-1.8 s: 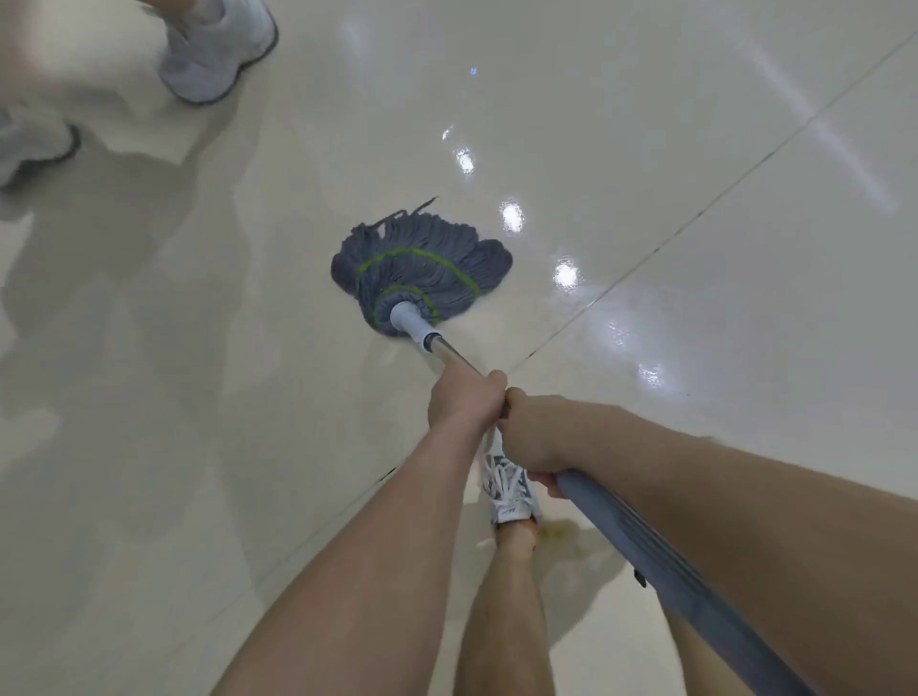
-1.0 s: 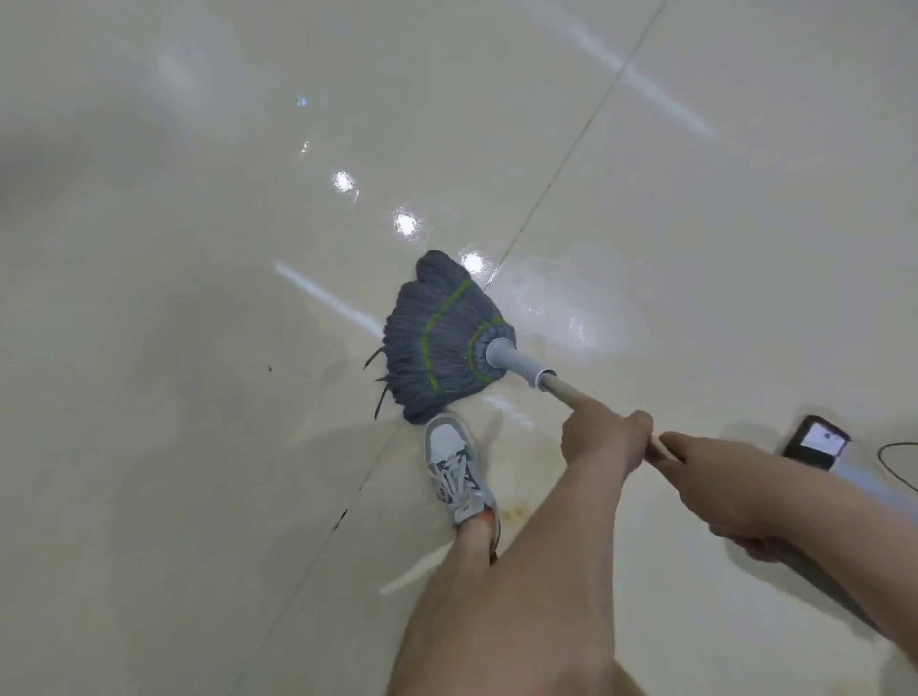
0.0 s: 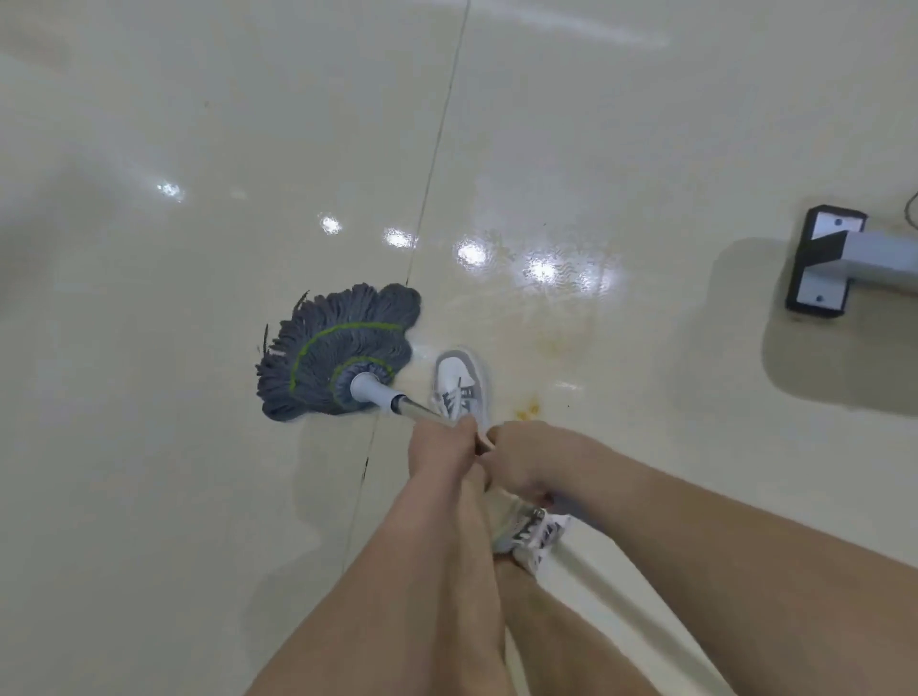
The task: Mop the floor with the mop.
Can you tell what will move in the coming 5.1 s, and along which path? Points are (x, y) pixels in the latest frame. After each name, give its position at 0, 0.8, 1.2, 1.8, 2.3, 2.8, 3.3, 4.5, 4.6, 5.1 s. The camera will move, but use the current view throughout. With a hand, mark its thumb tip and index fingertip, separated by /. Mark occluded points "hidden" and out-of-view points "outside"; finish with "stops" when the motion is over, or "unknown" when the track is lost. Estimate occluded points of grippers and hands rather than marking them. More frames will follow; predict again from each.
gray string mop with green stripes: (402, 405) (526, 268) (363, 270) (592, 371) (824, 406) (520, 536) (687, 442) outside outside (773, 471)
left hand: (471, 419)/(471, 443) (565, 332)/(544, 331) (400, 324)/(389, 330) (671, 408)/(651, 425) unknown
right hand: (508, 470)/(506, 482) (560, 379)/(552, 380) (405, 381)/(400, 367) (715, 448)/(704, 454) outside (638, 622)/(622, 600) (838, 506)/(815, 517) outside outside (868, 606)/(840, 624)

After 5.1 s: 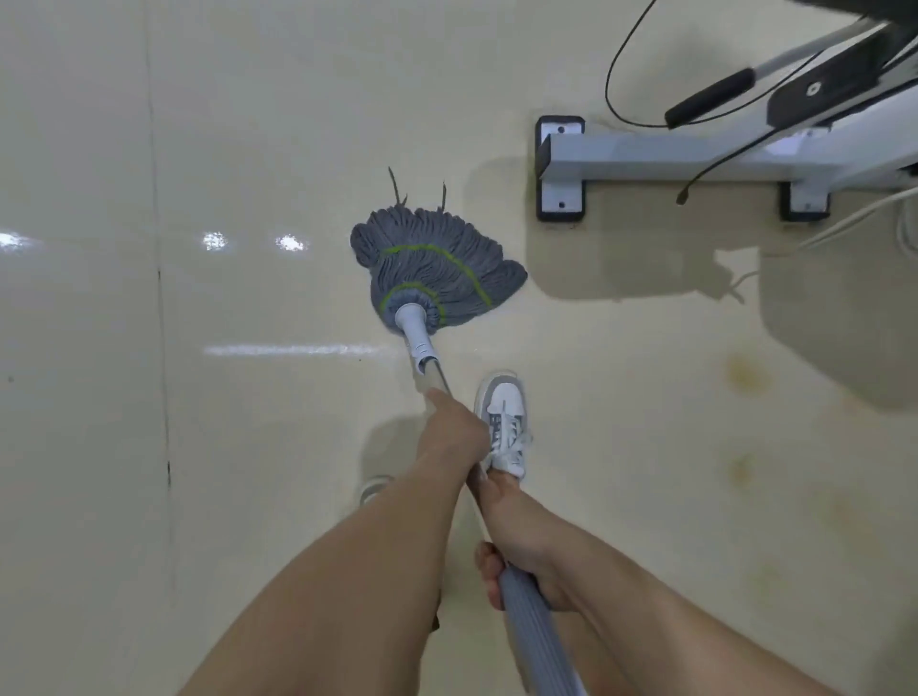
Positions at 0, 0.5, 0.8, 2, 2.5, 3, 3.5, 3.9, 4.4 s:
gray string mop with green stripes: (429, 367) (286, 517) (384, 452) (453, 539) outside (427, 595) (681, 507) (897, 488) (879, 453)
left hand: (464, 418)/(418, 387) (339, 518)/(340, 532) (447, 479)/(417, 469) (511, 571)/(466, 538) (365, 675)/(379, 656) (501, 593)/(490, 596) (743, 532)/(674, 508) (915, 539)/(853, 485) (848, 487)/(855, 511)
right hand: (465, 464)/(466, 488) (376, 607)/(370, 600) (486, 517)/(458, 510) (535, 646)/(524, 639) outside (532, 661)/(531, 665) (818, 593)/(782, 576) outside (909, 545)/(898, 544)

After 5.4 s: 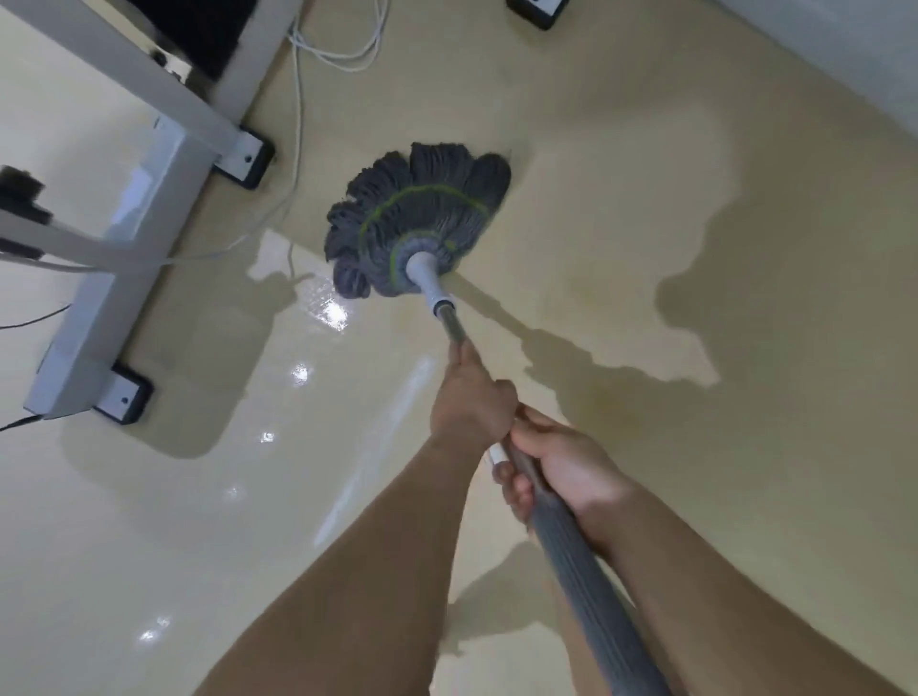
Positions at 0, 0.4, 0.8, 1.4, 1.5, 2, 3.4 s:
gray string mop with green stripes: (446, 311) (359, 433) (506, 298) (613, 283) (573, 335) (590, 406) outside
left hand: (501, 384)/(470, 334) (397, 504)/(388, 510) (548, 358)/(525, 357) (650, 364)/(604, 301) (617, 415)/(568, 359) (657, 461)/(622, 449) outside
right hand: (505, 423)/(487, 409) (394, 555)/(378, 574) (568, 401)/(554, 399) (686, 397)/(689, 402) (651, 449)/(659, 458) (704, 498)/(721, 528) outside

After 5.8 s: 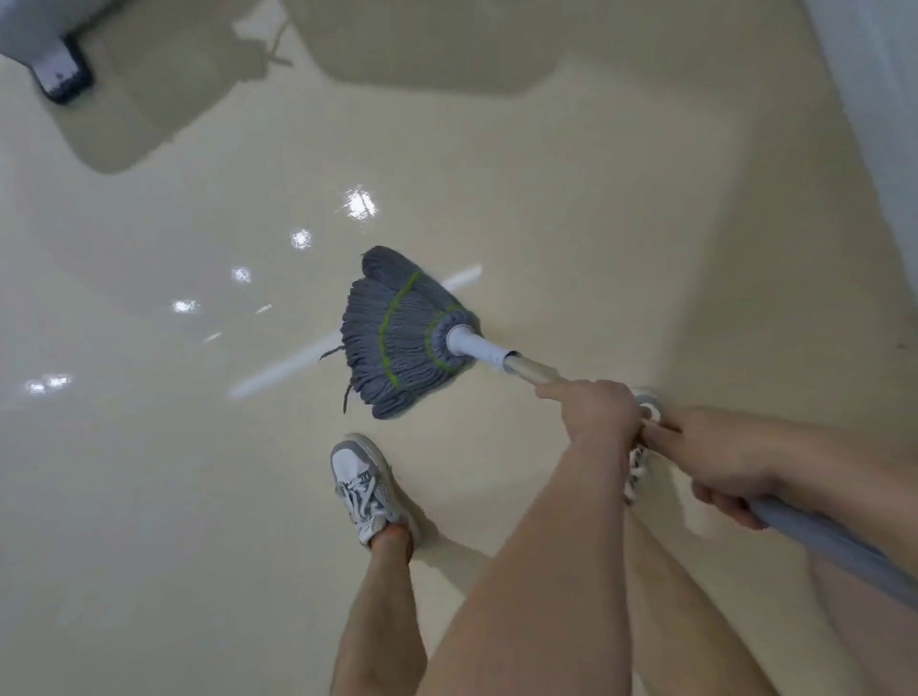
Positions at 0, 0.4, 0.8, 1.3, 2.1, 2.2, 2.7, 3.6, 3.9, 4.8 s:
gray string mop with green stripes: (514, 363) (841, 281) (727, 157) (847, 120) (680, 330) (593, 355) (228, 504) (24, 632) (91, 658) (353, 528)
left hand: (599, 423)/(591, 413) (896, 351)/(858, 348) (706, 220)/(710, 230) (832, 200)/(806, 219) (697, 420)/(662, 393) (623, 433)/(596, 413) (293, 522)/(304, 516) (107, 602)/(122, 597) (165, 620)/(183, 616) (439, 499)/(460, 496)
right hand: (646, 418)/(653, 456) outside (751, 265)/(763, 273) (857, 220)/(872, 236) (721, 458)/(729, 465) (641, 477)/(640, 487) (278, 571)/(264, 593) (83, 690)/(86, 685) (141, 669)/(155, 638) (488, 582)/(491, 547)

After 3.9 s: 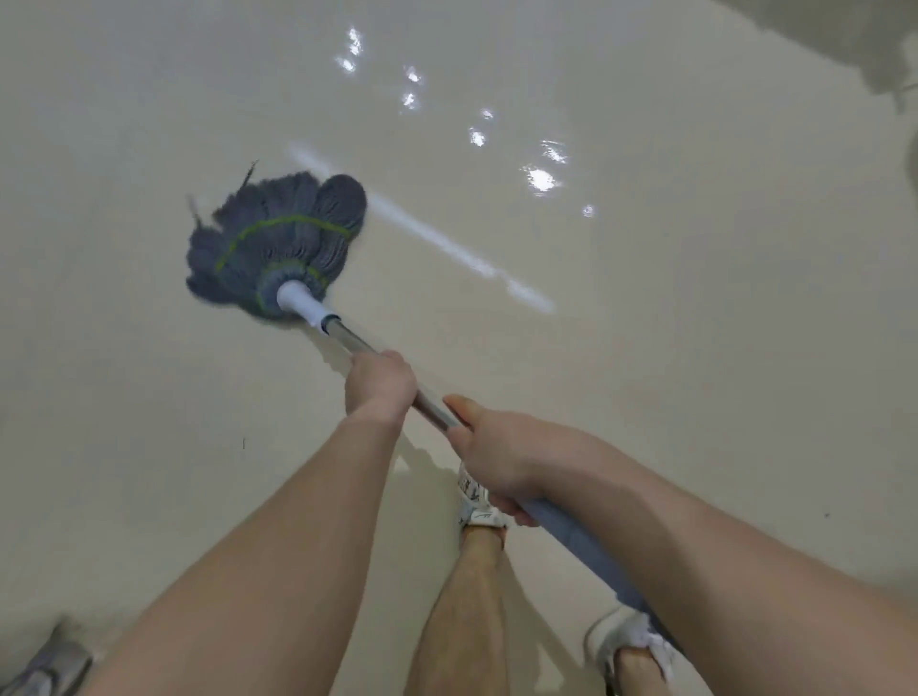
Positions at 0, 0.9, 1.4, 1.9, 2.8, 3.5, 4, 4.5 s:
gray string mop with green stripes: (334, 327) (770, 546) (324, 458) (209, 556) (119, 575) (223, 597) (628, 607) (632, 637)
left hand: (384, 362)/(377, 368) (834, 598)/(812, 600) (388, 484)/(392, 478) (293, 547)/(303, 540) (225, 559)/(203, 550) (320, 609)/(286, 581) (675, 690)/(617, 601) outside
right hand: (457, 424)/(444, 396) outside (463, 614)/(451, 565) (334, 608)/(340, 563) (242, 647)/(232, 606) outside outside (624, 657)/(615, 605)

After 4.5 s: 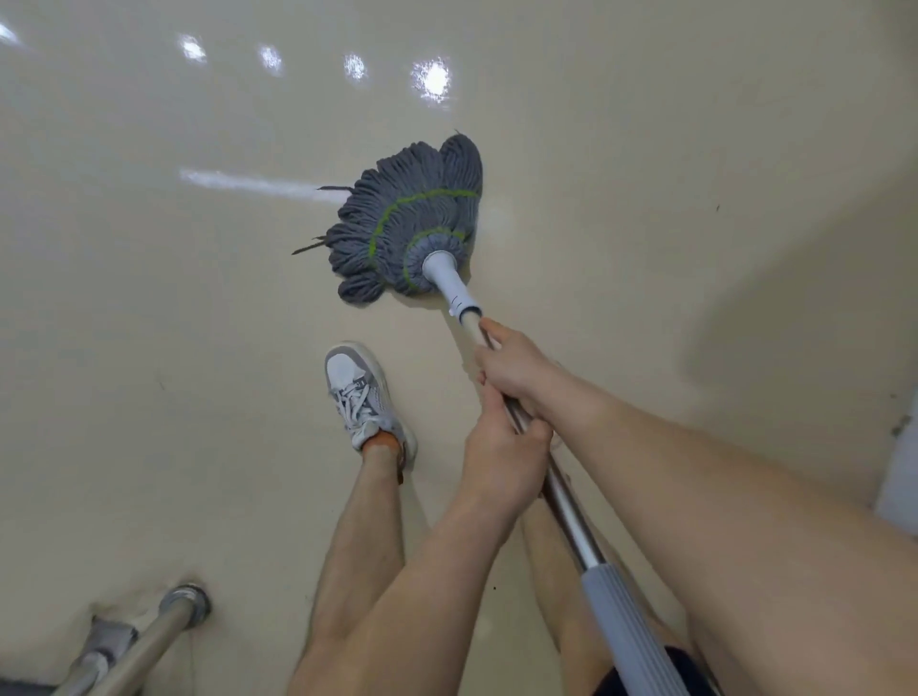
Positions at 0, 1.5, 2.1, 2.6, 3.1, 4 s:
gray string mop with green stripes: (472, 319) (142, 314) (482, 327) (792, 374) (332, 299) (812, 462)
left hand: (543, 420)/(521, 370) (203, 392)/(233, 406) (518, 412)/(497, 414) (794, 492)/(744, 436) (358, 407)/(363, 396) (797, 546)/(758, 510)
right hand: (483, 348)/(475, 320) (195, 372)/(188, 403) (531, 424)/(512, 478) (802, 497)/(815, 545) (348, 409)/(315, 463) (800, 577)/(813, 609)

